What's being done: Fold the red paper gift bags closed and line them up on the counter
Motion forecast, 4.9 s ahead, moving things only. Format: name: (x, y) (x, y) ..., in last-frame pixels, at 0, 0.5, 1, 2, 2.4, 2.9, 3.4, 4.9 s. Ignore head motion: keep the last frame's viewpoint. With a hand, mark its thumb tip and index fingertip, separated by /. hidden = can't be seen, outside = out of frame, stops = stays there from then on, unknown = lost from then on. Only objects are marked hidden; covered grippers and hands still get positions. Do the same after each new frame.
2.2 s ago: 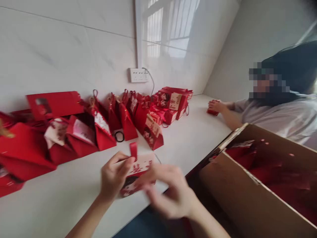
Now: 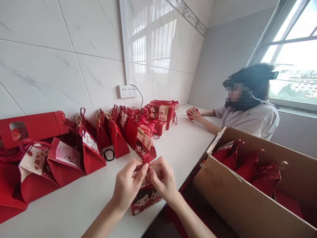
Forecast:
red paper gift bag with cartoon couple and cream flap: (146, 194) (146, 191) (145, 190) (146, 192) (147, 187) (145, 191) (145, 192) (149, 193)
left hand: (145, 165)/(146, 171) (146, 164)/(146, 169) (146, 163)/(145, 171) (145, 171)/(146, 172) (145, 170)/(145, 171) (144, 170)/(148, 172) (145, 170)/(148, 171) (144, 208)/(141, 185)
right hand: (151, 169)/(149, 170) (152, 170)/(151, 169) (152, 169)/(151, 168) (152, 169)/(151, 170) (150, 170)/(148, 169) (153, 169)/(151, 171) (153, 169)/(151, 169) (162, 187)/(158, 174)

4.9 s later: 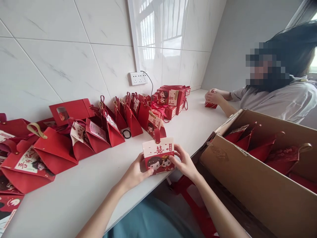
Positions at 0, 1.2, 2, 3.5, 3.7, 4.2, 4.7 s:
red paper gift bag with cartoon couple and cream flap: (159, 157) hidden (154, 176) (132, 171) (132, 171) (151, 185) (182, 170)

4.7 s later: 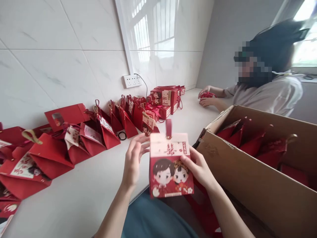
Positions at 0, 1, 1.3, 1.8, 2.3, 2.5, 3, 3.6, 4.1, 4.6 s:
red paper gift bag with cartoon couple and cream flap: (171, 167) (230, 164) (225, 159) (213, 160) (227, 157) (243, 158) outside outside outside (310, 171)
left hand: (142, 143)/(147, 138) (211, 192)/(199, 156) (207, 191)/(202, 162) (211, 185)/(200, 159) (227, 184)/(206, 144) (246, 189)/(224, 142) outside/(283, 144) (268, 169)/(257, 160) (271, 170)/(258, 161) (276, 171)/(261, 162)
right hand: (181, 154)/(175, 149) (237, 164)/(220, 158) (260, 181)/(238, 163) (237, 173)/(222, 161) (223, 171)/(221, 165) (232, 172)/(228, 165) outside outside outside (293, 158)/(297, 158)

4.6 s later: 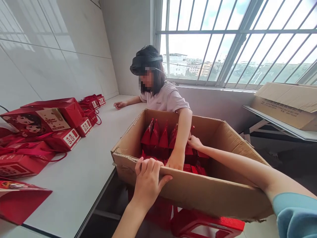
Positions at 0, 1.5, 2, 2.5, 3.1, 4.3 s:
red paper gift bag with cartoon couple and cream flap: (191, 145) hidden (181, 153) stops
left hand: (171, 173)/(163, 167) (180, 180)/(165, 167) (155, 205)/(155, 177) (4, 237)/(61, 207) outside/(13, 228) outside

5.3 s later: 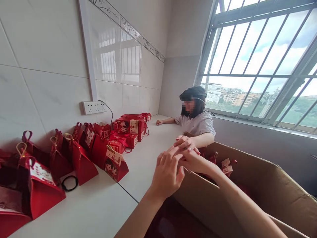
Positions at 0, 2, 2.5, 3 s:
right hand: (190, 139)/(186, 144) (149, 210)/(142, 185) (149, 219)/(138, 190) (143, 159)/(143, 158)

